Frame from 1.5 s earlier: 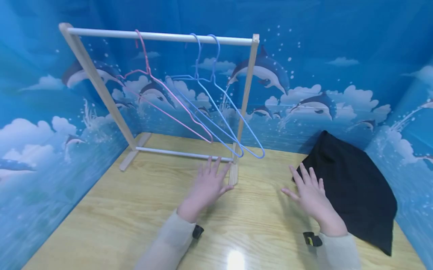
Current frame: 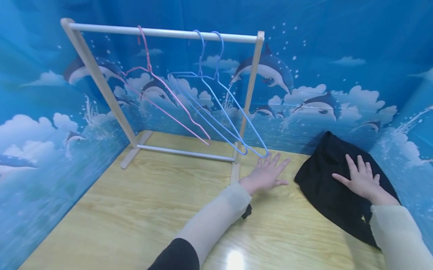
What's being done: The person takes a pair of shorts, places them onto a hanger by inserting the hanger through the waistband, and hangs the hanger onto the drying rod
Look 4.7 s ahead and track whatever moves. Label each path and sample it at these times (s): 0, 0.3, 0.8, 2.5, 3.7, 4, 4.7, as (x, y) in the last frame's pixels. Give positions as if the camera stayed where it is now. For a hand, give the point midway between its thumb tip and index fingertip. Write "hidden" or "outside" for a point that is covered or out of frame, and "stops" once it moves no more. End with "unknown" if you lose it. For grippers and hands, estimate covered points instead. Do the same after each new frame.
black shorts: (349, 189) (349, 189) (349, 189) (330, 194) (323, 198) (322, 200) (318, 198)
left hand: (291, 171) (301, 172) (307, 171) (304, 187) (303, 192) (302, 191) (302, 181)
right hand: (341, 163) (347, 162) (342, 162) (321, 172) (323, 175) (319, 177) (319, 174)

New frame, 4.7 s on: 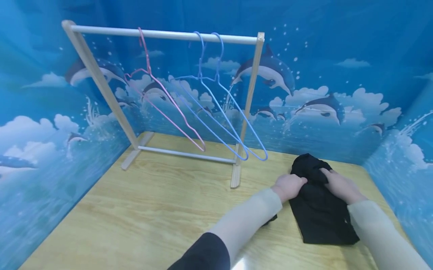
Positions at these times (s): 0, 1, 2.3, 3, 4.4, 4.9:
black shorts: (320, 201) (310, 200) (273, 216) (267, 214) (266, 216) (265, 218)
left hand: (303, 184) (285, 178) (251, 188) (243, 186) (234, 177) (234, 189)
right hand: (321, 177) (312, 173) (287, 195) (285, 196) (278, 202) (273, 211)

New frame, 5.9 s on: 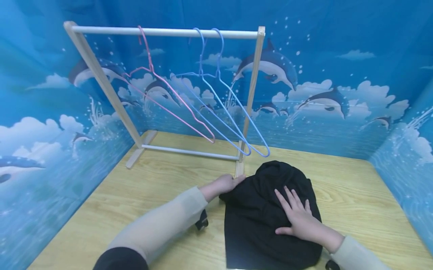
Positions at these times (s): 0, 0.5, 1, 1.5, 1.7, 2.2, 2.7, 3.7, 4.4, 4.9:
black shorts: (269, 216) (269, 216) (269, 216) (269, 213) (270, 212) (271, 208) (273, 210) (274, 211) (275, 211) (276, 208)
left hand: (238, 181) (237, 177) (240, 178) (243, 161) (243, 156) (248, 149) (256, 150) (261, 150) (252, 153) (252, 153)

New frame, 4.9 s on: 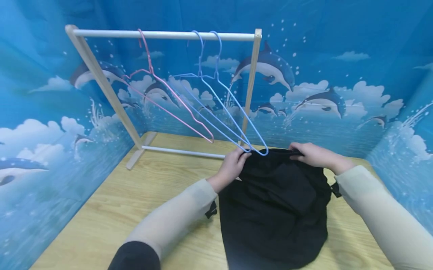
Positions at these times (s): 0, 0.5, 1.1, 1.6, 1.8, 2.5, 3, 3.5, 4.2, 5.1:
left hand: (250, 152) (248, 150) (237, 153) (236, 154) (236, 155) (233, 155) (227, 152) (224, 145) (220, 158) (223, 176)
right hand: (289, 156) (293, 144) (279, 169) (280, 173) (292, 165) (306, 165) (306, 170) (329, 143) (327, 174) (315, 190)

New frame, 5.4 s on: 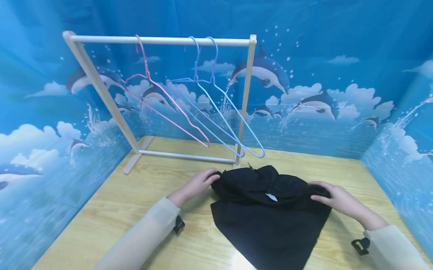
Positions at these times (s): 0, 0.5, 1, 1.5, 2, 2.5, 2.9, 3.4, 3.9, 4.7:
right hand: (308, 191) (309, 181) (306, 152) (276, 137) (235, 135) (201, 136) (187, 140) (189, 134) (189, 133) (191, 145)

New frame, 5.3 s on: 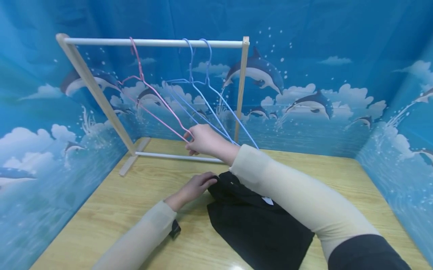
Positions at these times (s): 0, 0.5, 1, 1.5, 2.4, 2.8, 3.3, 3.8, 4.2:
pink wire hanger: (153, 104) (152, 104) (151, 104) (149, 100) (153, 94) (156, 93) (160, 90) (167, 92) (175, 89)
right hand: (184, 144) (185, 144) (186, 143) (186, 141) (192, 138) (195, 139) (200, 138) (207, 140) (213, 139)

